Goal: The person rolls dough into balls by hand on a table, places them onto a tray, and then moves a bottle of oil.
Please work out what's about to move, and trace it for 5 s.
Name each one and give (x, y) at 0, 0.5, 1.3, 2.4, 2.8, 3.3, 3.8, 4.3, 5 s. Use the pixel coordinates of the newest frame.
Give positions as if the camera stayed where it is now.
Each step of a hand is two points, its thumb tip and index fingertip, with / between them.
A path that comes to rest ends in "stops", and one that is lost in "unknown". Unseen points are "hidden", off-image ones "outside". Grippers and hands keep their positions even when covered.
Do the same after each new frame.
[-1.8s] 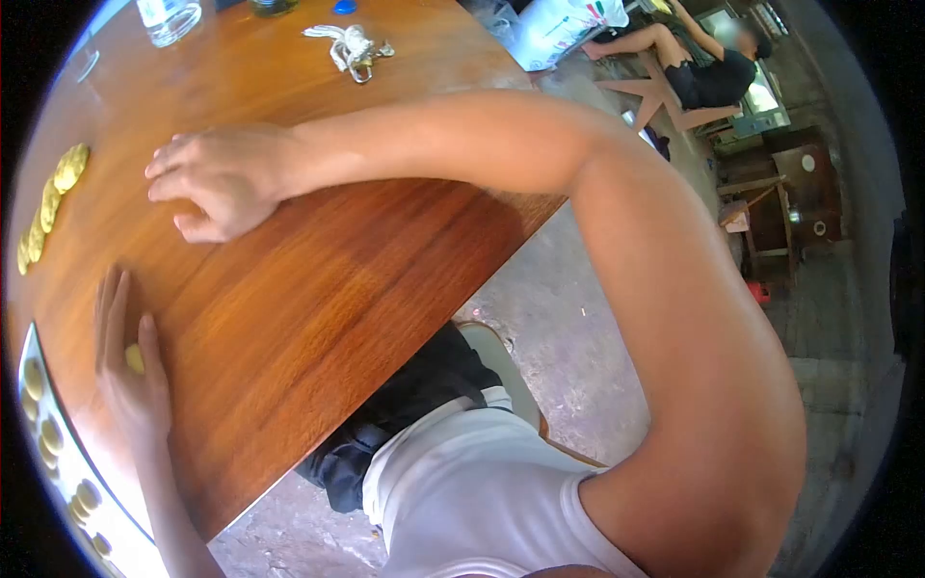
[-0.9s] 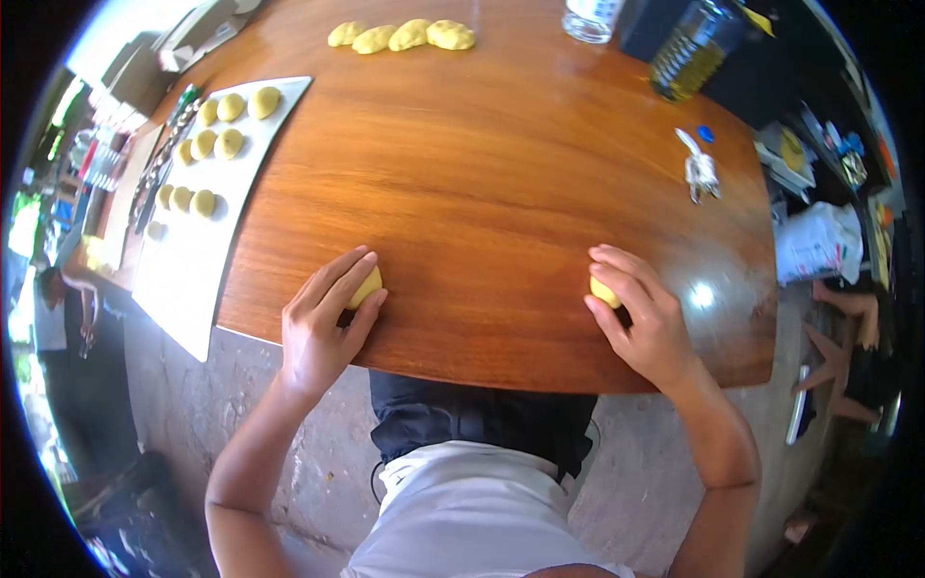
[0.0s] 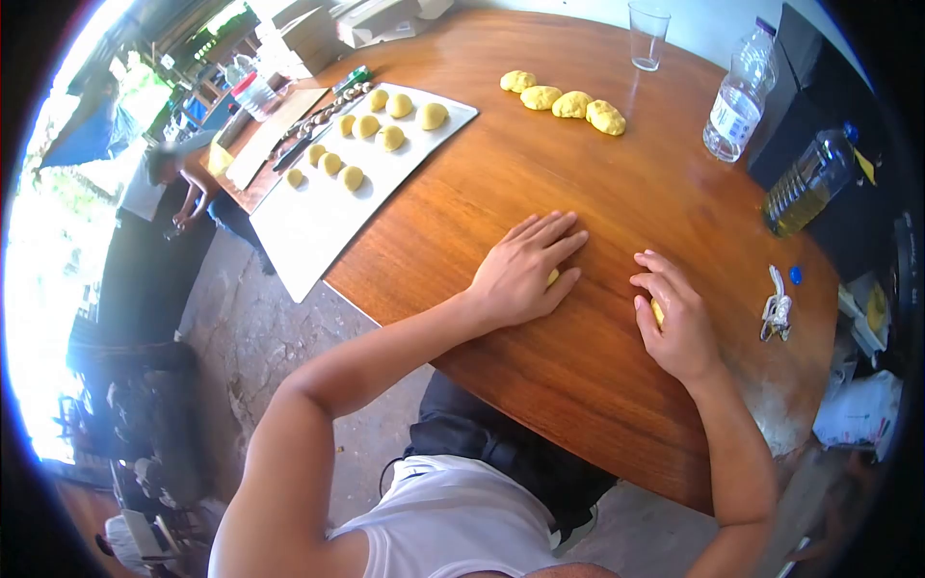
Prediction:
yellow dough ball: (549, 276) (540, 269) (546, 277) (500, 294) hidden hidden hidden hidden hidden
left hand: (575, 278)/(582, 235) (227, 159)/(227, 166) (562, 301)/(596, 263) (522, 301)/(542, 272) (562, 313)/(585, 285) (582, 306)/(605, 279) (602, 293)/(616, 259) (597, 233)/(601, 206) (608, 287)/(618, 247)

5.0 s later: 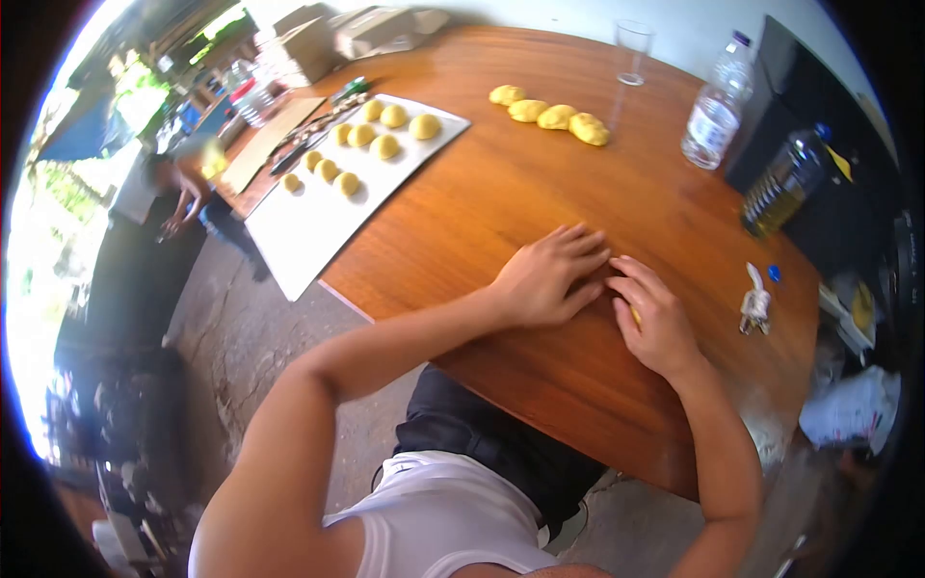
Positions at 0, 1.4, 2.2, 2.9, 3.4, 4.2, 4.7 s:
yellow dough ball: hidden (490, 328) hidden hidden hidden (488, 299) (464, 318)
left hand: (590, 283)/(600, 247) (506, 333)/(525, 300) (572, 235)/(575, 208) (581, 286)/(598, 256) (579, 285)/(595, 255) (506, 297)/(506, 289) (486, 328)/(486, 316)

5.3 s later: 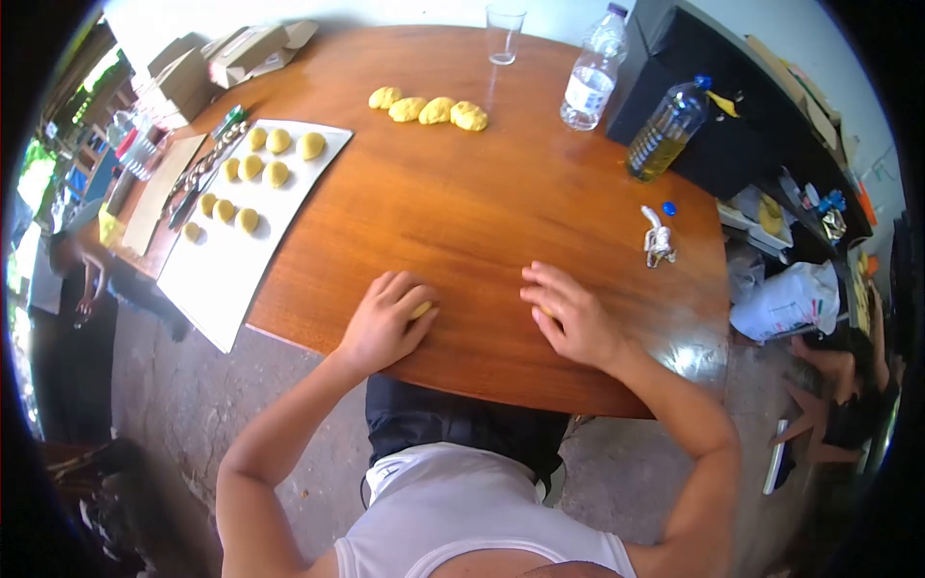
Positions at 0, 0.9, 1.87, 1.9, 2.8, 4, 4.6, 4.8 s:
yellow dough ball: (418, 309) (447, 274) (426, 289) (435, 277) hidden hidden (408, 296) hidden
yellow dough ball: (551, 311) (538, 272) (567, 294) (562, 284) (549, 301) hidden (550, 303) (555, 263)
left hand: (431, 316)/(428, 300) (468, 273)/(469, 250) (443, 281)/(456, 253) (452, 266)/(465, 239) (443, 304)/(452, 276) (441, 269)/(441, 250) (409, 305)/(418, 275) (424, 264)/(432, 243)
right hand: (536, 311)/(528, 297) (512, 267)/(518, 246) (548, 289)/(550, 265) (543, 277)/(547, 252) (533, 316)/(530, 295) (483, 263)/(489, 253) (539, 326)/(534, 306) (524, 270)/(532, 253)

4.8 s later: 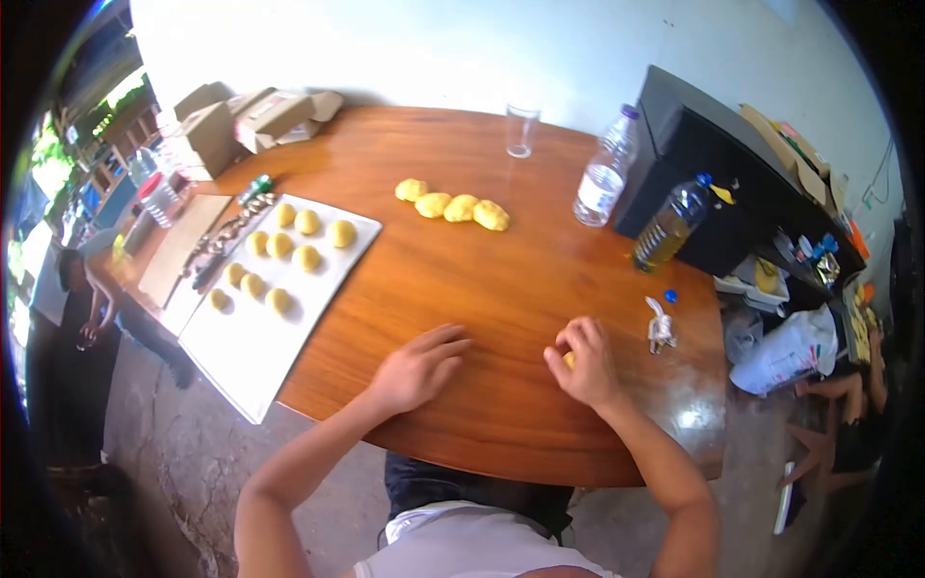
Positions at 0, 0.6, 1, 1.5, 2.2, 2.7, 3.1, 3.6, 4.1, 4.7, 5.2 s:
yellow dough ball: hidden hidden hidden (492, 391) hidden hidden hidden (445, 337) (427, 352) (433, 381) (485, 379)
yellow dough ball: (571, 358) (567, 380) (559, 405) (563, 397) stops
left hand: (457, 363)/(464, 343) (468, 377)/(476, 350) (473, 405)/(486, 373) (505, 405)/(515, 377) (445, 425)/(454, 400) (486, 421)/(503, 392) (521, 328)/(518, 300) (469, 332)/(465, 301) (446, 352)/(443, 319) (445, 392)/(439, 360) (500, 385)/(509, 355)
right hand: (543, 365)/(551, 350) (549, 377)/(553, 356) (546, 411)/(541, 394) (553, 403)/(553, 386) stops

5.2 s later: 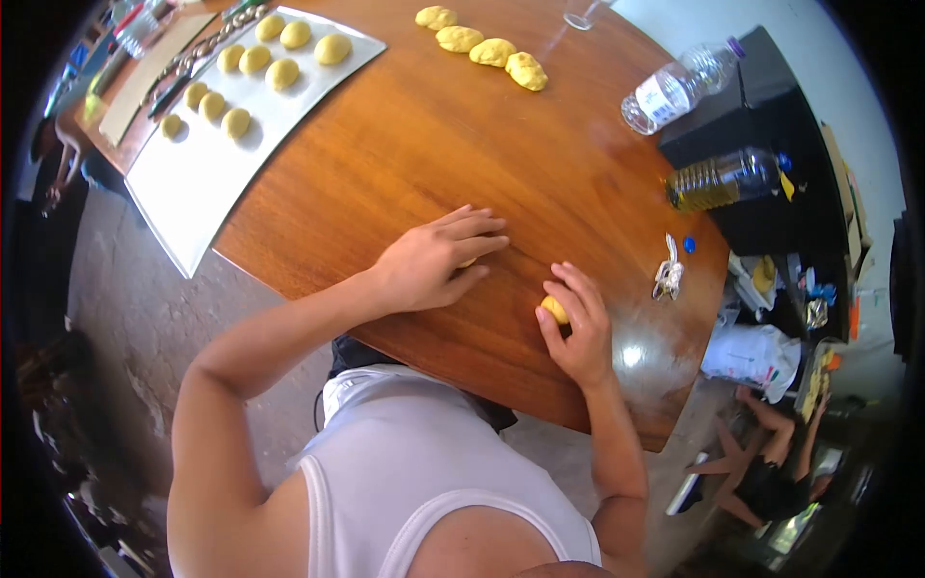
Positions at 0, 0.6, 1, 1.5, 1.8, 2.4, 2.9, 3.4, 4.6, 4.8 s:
yellow dough ball: (465, 262) (443, 260) (429, 259) (410, 258) (432, 248) (476, 229) (429, 213) (398, 214) stops
yellow dough ball: (555, 308) (563, 298) (568, 291) (564, 330) (543, 269) stops
left hand: (482, 274)/(503, 240) (470, 268)/(495, 237) (468, 221)/(483, 181) (429, 256)/(443, 213) (555, 209)/(549, 166) (481, 244)/(507, 218) (414, 216)/(417, 182) (386, 226)/(388, 196) (395, 222)/(396, 157) (394, 236)/(410, 194)
right hand: (540, 310)/(545, 293) (500, 292)/(501, 266) (550, 268)/(563, 241) (554, 320)/(563, 297) (539, 216)/(540, 198) (551, 216)/(547, 214) stops

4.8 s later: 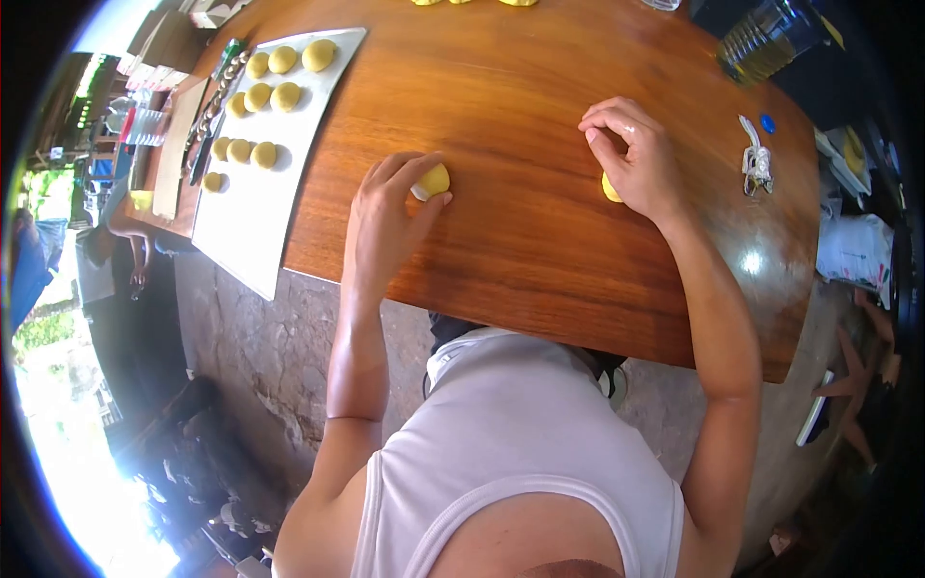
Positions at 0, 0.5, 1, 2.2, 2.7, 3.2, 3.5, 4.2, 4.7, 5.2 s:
yellow dough ball: (429, 181) (488, 176) (470, 163) (494, 172) (496, 171) (491, 172) (492, 172) (490, 172) (489, 175) (506, 172)
left hand: (438, 199)/(436, 154) (466, 207)/(489, 156) (486, 176)/(494, 137) (467, 110)/(465, 84) (506, 176)/(486, 131) (504, 184)/(490, 147) (506, 182)/(486, 153) (502, 184)/(489, 152) (493, 191)/(506, 154) (540, 180)/(551, 140)

